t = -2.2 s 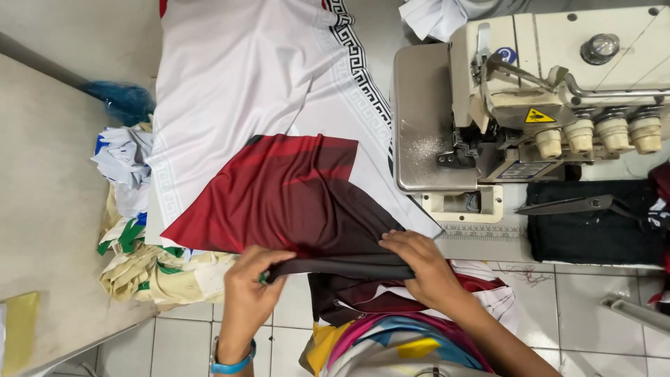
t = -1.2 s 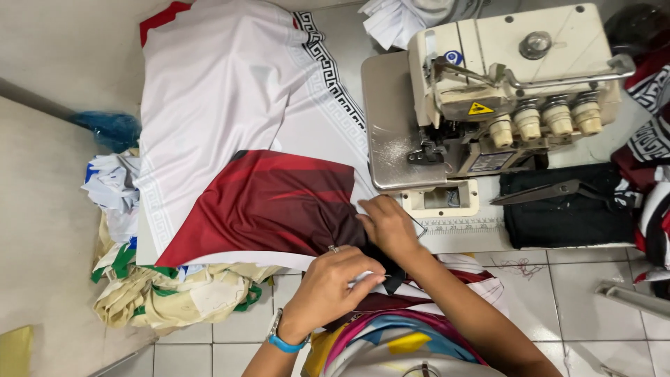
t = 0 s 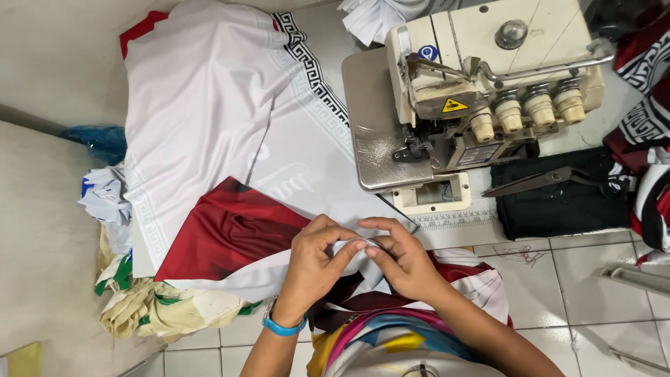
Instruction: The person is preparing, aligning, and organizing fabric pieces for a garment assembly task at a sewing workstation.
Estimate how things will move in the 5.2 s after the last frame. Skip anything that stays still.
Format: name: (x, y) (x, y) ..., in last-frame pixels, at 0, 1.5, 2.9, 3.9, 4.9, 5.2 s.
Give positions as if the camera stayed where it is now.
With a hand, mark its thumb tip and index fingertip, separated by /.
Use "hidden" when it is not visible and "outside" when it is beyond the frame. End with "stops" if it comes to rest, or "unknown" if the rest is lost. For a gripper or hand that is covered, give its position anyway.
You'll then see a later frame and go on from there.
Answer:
red-to-black sleeve fabric piece: (262, 241) (279, 254) (275, 260) (292, 240) (280, 237) (279, 246)
left hand: (362, 242)/(361, 241) (242, 260)/(241, 259) (243, 266)/(244, 259) (277, 214)/(275, 214) (286, 185)/(285, 185) (275, 207)/(275, 207)
right hand: (367, 247)/(358, 221) (408, 283)/(395, 268) (417, 268)/(414, 261) (411, 237)/(421, 225) (374, 239)/(378, 234) (368, 252)/(370, 245)

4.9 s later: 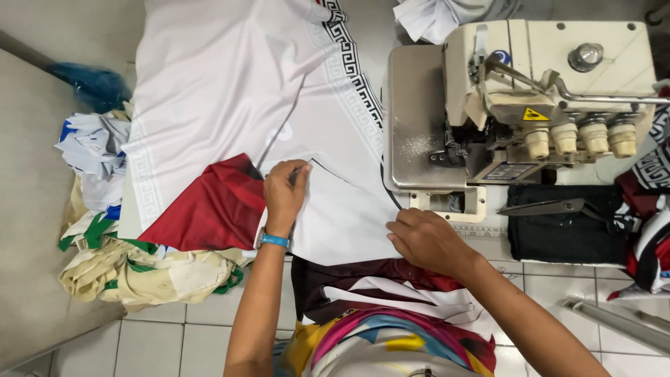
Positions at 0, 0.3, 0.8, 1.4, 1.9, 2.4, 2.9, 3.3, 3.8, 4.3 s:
red-to-black sleeve fabric piece: (293, 218) (290, 227) (300, 220) (304, 214) (319, 204) (318, 198) (350, 237) (344, 211) (352, 202) (373, 198)
left hand: (308, 165)/(307, 166) (292, 185)/(292, 186) (318, 156)/(316, 157) (343, 143)/(344, 144) (360, 142)/(362, 139) (349, 141)/(351, 142) (397, 202)/(399, 197) (442, 161)/(440, 159) (446, 183)/(440, 163) (365, 173)/(363, 150)
right hand: (391, 235)/(393, 231) (382, 247)/(384, 241) (372, 244)/(372, 235) (349, 213)/(355, 196) (339, 202)/(352, 193) (355, 209)/(355, 194) (397, 266)/(390, 244) (433, 229)/(425, 236) (437, 243)/(440, 256) (435, 244)/(428, 230)

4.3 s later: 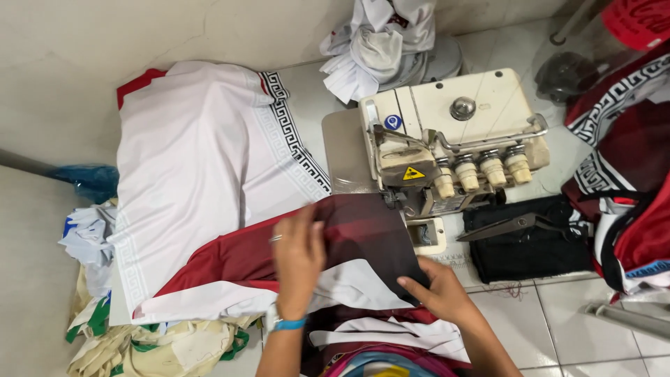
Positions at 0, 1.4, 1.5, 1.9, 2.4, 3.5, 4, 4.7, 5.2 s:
red-to-black sleeve fabric piece: (330, 246) (363, 232) (364, 232) (324, 163) (324, 163) (324, 163) (324, 163) (324, 163) (317, 159)
red and white jersey body with Greek-key trim: (215, 176) (213, 199) (213, 200) (210, 201) (221, 197) (243, 206) stops
left hand: (317, 226)/(312, 205) (299, 185)/(296, 179) (296, 188)/(291, 182) (263, 198)/(267, 196) (288, 276)/(284, 258) (364, 219)/(364, 216) (367, 208)/(366, 206) (402, 242)/(399, 228) (398, 218)/(383, 212)
right hand: (401, 278)/(395, 265) (416, 283)/(415, 294) (415, 283)/(409, 289) (423, 278)/(433, 257) (346, 332)/(360, 329) (410, 269)/(415, 277) (416, 257)/(429, 265) (408, 258)/(401, 252) (406, 243)/(397, 238)

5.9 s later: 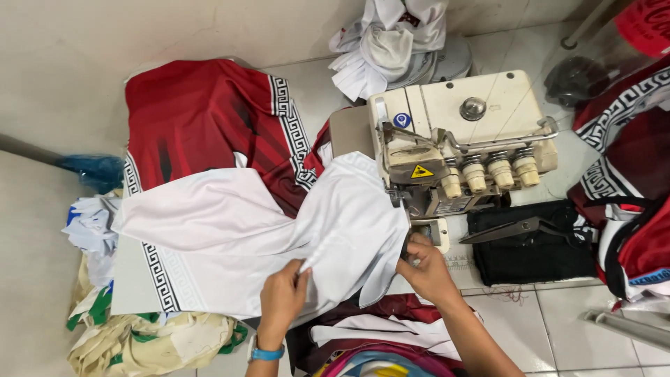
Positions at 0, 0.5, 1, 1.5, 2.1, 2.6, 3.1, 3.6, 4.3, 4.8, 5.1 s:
red-to-black sleeve fabric piece: (403, 247) (403, 246) (401, 248) (404, 251) (407, 218) (412, 217) (410, 216) (406, 216) (403, 225) (365, 249) (374, 239)
red and white jersey body with Greek-key trim: (246, 199) (245, 194) (250, 191) (253, 197) (256, 193) (251, 189) (253, 188) (244, 189) (240, 193) (239, 183) (244, 163)
left hand: (307, 271)/(305, 261) (396, 279)/(367, 254) (379, 277)/(372, 277) (403, 269)/(385, 254) (412, 286)/(425, 274) (416, 279)/(426, 270) (399, 256)/(408, 249) (395, 244)/(398, 245) (400, 237)/(402, 220) (188, 227)/(192, 198) (350, 234)/(334, 222)
right hand: (391, 258)/(391, 262) (394, 264)/(388, 254) (393, 268)/(390, 264) (387, 270)/(387, 268) (395, 281)/(397, 294) (396, 267)/(389, 271) (395, 263)/(386, 263) (391, 262)/(388, 265) (393, 247)/(399, 262) (376, 251)/(372, 243) (378, 253)/(387, 269)

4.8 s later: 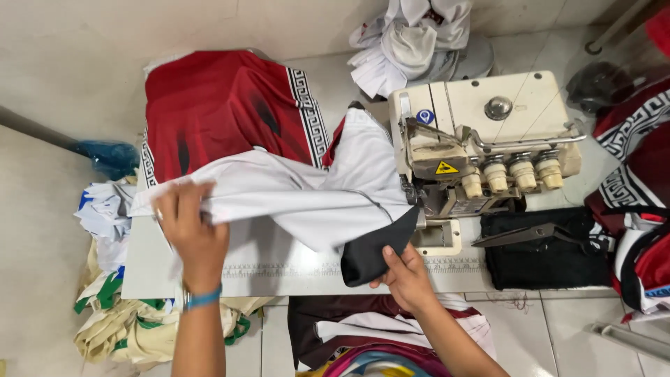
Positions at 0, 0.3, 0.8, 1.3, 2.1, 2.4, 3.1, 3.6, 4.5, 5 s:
red-to-black sleeve fabric piece: (377, 246) (386, 236) (382, 243) (376, 194) (371, 183) (366, 173) (364, 162) (364, 167) (368, 168) (374, 169)
red and white jersey body with Greek-key trim: (256, 173) (262, 153) (272, 151) (269, 172) (262, 169) (258, 169) (255, 170) (253, 176) (269, 183) (280, 189)
left hand: (204, 214)/(211, 185) (363, 230)/(348, 218) (329, 216)/(337, 213) (408, 271)/(418, 266) (408, 251)/(412, 250) (401, 242)/(406, 243) (404, 225)/(407, 225) (264, 260)/(274, 240) (387, 290)/(381, 289) (415, 269)/(422, 262)
right hand: (387, 250)/(383, 241) (390, 252)/(397, 268) (386, 252)/(378, 242) (387, 270)/(386, 270) (400, 258)/(399, 267) (398, 259)/(395, 266) (401, 248)/(403, 255) (393, 244)/(387, 242) (390, 260)/(382, 243) (400, 267)/(406, 276)

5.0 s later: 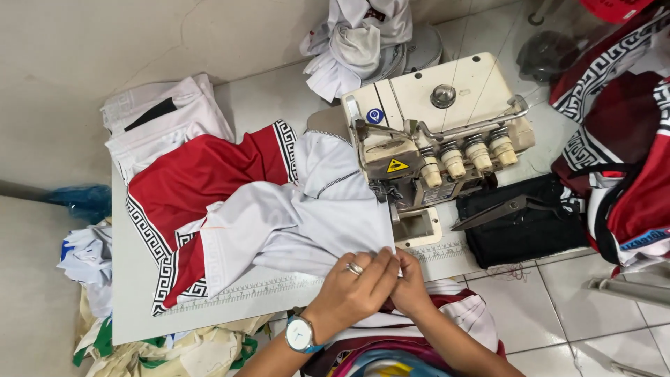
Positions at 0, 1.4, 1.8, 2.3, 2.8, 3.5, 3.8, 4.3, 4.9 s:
red-to-black sleeve fabric piece: (337, 173) (368, 235) (369, 239) (331, 157) (326, 156) (321, 147) (322, 147) (321, 147) (315, 145)
left hand: (387, 267)/(394, 259) (344, 212)/(348, 202) (354, 224)/(335, 226) (391, 263)/(390, 263) (401, 275)/(408, 268) (393, 228)/(394, 227) (396, 239)/(393, 238) (395, 245)/(395, 238) (390, 228)/(382, 222)
right hand: (382, 264)/(389, 272) (373, 239)/(363, 230) (370, 266)/(364, 258) (382, 277)/(385, 285) (392, 278)/(395, 285) (387, 244)/(384, 248) (385, 244)/(381, 248) (389, 256)/(385, 264) (382, 245)/(376, 249)

